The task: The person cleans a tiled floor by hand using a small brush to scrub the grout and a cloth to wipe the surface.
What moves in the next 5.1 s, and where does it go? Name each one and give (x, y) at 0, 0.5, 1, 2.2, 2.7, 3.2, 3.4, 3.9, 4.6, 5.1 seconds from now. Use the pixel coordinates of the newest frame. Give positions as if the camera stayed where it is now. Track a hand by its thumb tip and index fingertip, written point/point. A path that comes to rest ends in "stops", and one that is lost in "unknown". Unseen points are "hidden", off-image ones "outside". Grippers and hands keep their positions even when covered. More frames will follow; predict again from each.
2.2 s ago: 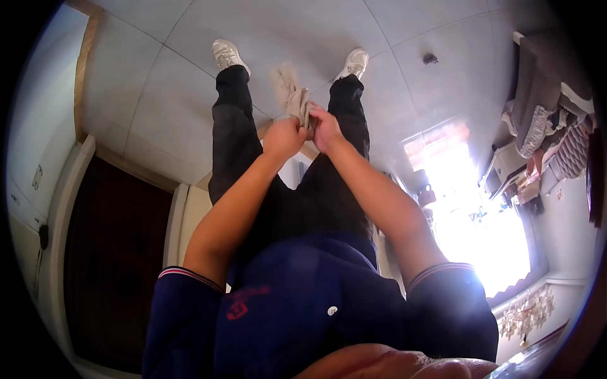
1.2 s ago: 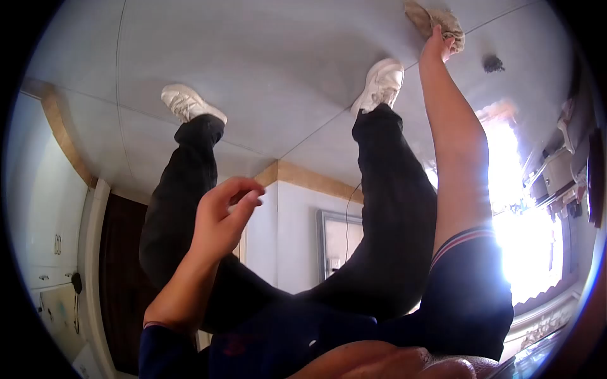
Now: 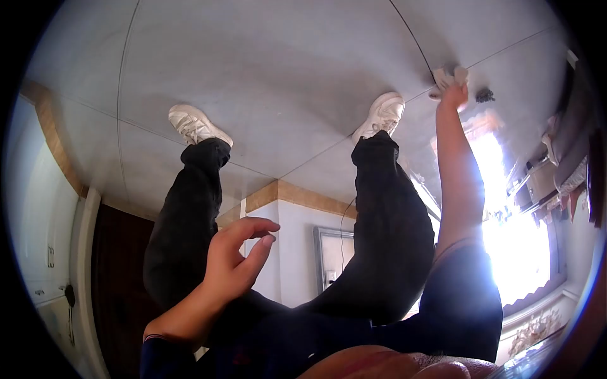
beige cleaning cloth: (450, 79) (311, 59) outside outside (176, 100) (267, 210) (259, 224) (255, 313) outside (167, 358)
left hand: (270, 240)/(274, 228) (267, 248)/(273, 234) (219, 248)/(226, 242) (150, 268)/(154, 257) (181, 268)/(186, 262) (199, 256)/(203, 252) (205, 268)/(207, 262) (227, 324)/(218, 312) (172, 323)/(164, 301) (134, 355)/(151, 332)
right hand: (455, 83)/(459, 77) (324, 63)/(320, 47) outside outside (179, 94)/(176, 92) (270, 214)/(280, 178) (268, 235)/(281, 212) (286, 313)/(281, 300) outside (180, 375)/(183, 369)

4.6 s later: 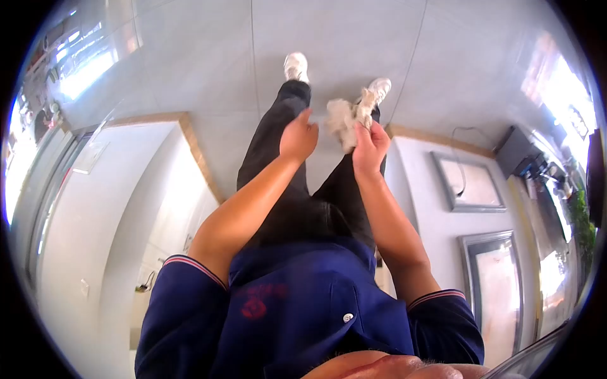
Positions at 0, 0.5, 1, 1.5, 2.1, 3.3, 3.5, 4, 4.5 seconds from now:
beige cleaning cloth: (348, 118) (301, 134) (336, 139) (329, 127) (331, 111) (401, 23) (411, 19) (416, 20) (377, 19)
left hand: (311, 122)/(308, 114) (279, 118)/(296, 115) (308, 134)/(302, 135) (282, 134)/(278, 135) (309, 140)/(307, 149) (337, 105)/(335, 104) (355, 110)/(353, 110) (341, 76)/(344, 78) (331, 70)/(335, 72)
right hand: (359, 121)/(355, 116) (307, 171)/(312, 169) (326, 180)/(330, 177) (359, 161)/(355, 156) (353, 145)/(346, 145) (411, 30)/(414, 34) (432, 24)/(436, 31) (420, 7)/(436, 12) (374, 23)/(365, 16)

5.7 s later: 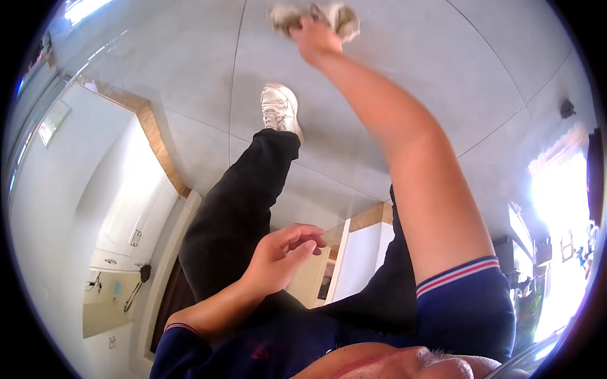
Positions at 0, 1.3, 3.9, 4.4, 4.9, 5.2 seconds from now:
beige cleaning cloth: (316, 19) (511, 130) hidden (364, 231) (308, 287) (297, 304)
left hand: (311, 243)/(321, 234) (317, 228)/(325, 225) (322, 257)/(324, 256) (302, 246)/(300, 243) (245, 295)/(244, 290) (276, 309)/(274, 298)
right hand: (296, 28)/(307, 25) (516, 123)/(517, 127) (450, 164)/(449, 162) (361, 241)/(369, 228) (320, 289)/(314, 278) (298, 312)/(301, 295)

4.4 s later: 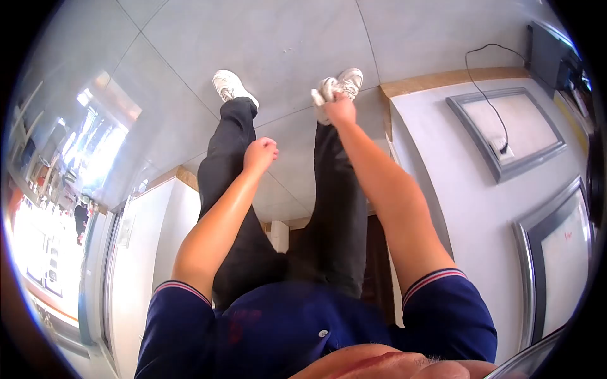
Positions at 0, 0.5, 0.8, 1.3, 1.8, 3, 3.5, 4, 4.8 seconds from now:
beige cleaning cloth: (325, 97) (305, 175) (290, 192) (243, 199) (228, 174) (193, 213) (210, 207) (254, 202) (193, 198)
left hand: (274, 142)/(276, 144) (242, 209)/(242, 206) (266, 204)/(269, 199) (233, 211)/(234, 216) (203, 189)/(210, 193) (198, 209)/(209, 204) (196, 207)/(209, 199) (239, 200)/(260, 199) (187, 195)/(189, 176)
right hand: (328, 105)/(334, 93) (306, 164)/(307, 164) (292, 198)/(288, 179) (250, 183)/(265, 182) (269, 180)/(278, 172) (196, 244)/(194, 234) (215, 208)/(219, 199) (251, 196)/(252, 188) (188, 189)/(191, 191)

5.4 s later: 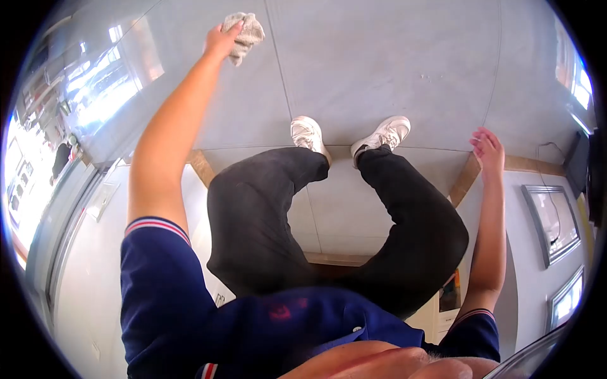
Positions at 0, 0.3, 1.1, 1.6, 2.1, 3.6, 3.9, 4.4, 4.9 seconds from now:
beige cleaning cloth: (244, 35) outside outside outside hidden (360, 104) (413, 143) (462, 142) (429, 104)
left hand: (244, 23)/(234, 27) outside outside outside (454, 11)/outside (366, 128)/(369, 123) (403, 152)/(407, 133) (369, 57)/(369, 27) (328, 34)/(313, 9)
right hand: (481, 131)/(477, 127) (454, 135)/(447, 134) (457, 152)/(455, 142) (453, 160)/(449, 153) (454, 158)/(450, 149) (436, 103)/(430, 97) (414, 124)/(404, 128) (466, 141)/(468, 140) (424, 122)/(428, 110)

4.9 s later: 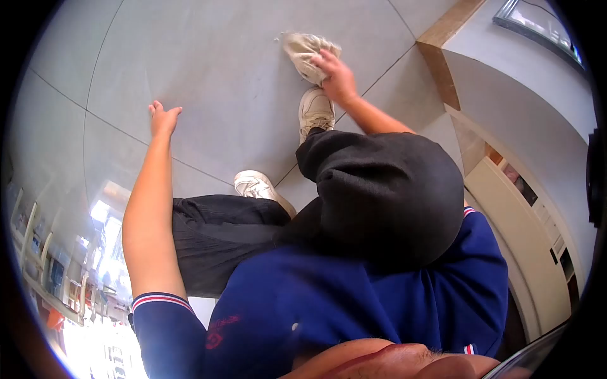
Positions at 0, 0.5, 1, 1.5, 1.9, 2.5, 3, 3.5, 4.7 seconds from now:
beige cleaning cloth: (309, 55) (395, 13) outside outside outside (127, 367) hidden hidden hidden
right hand: (326, 75)/(314, 61) (376, 17)/(378, 7) outside (276, 4)/outside outside outside unknown

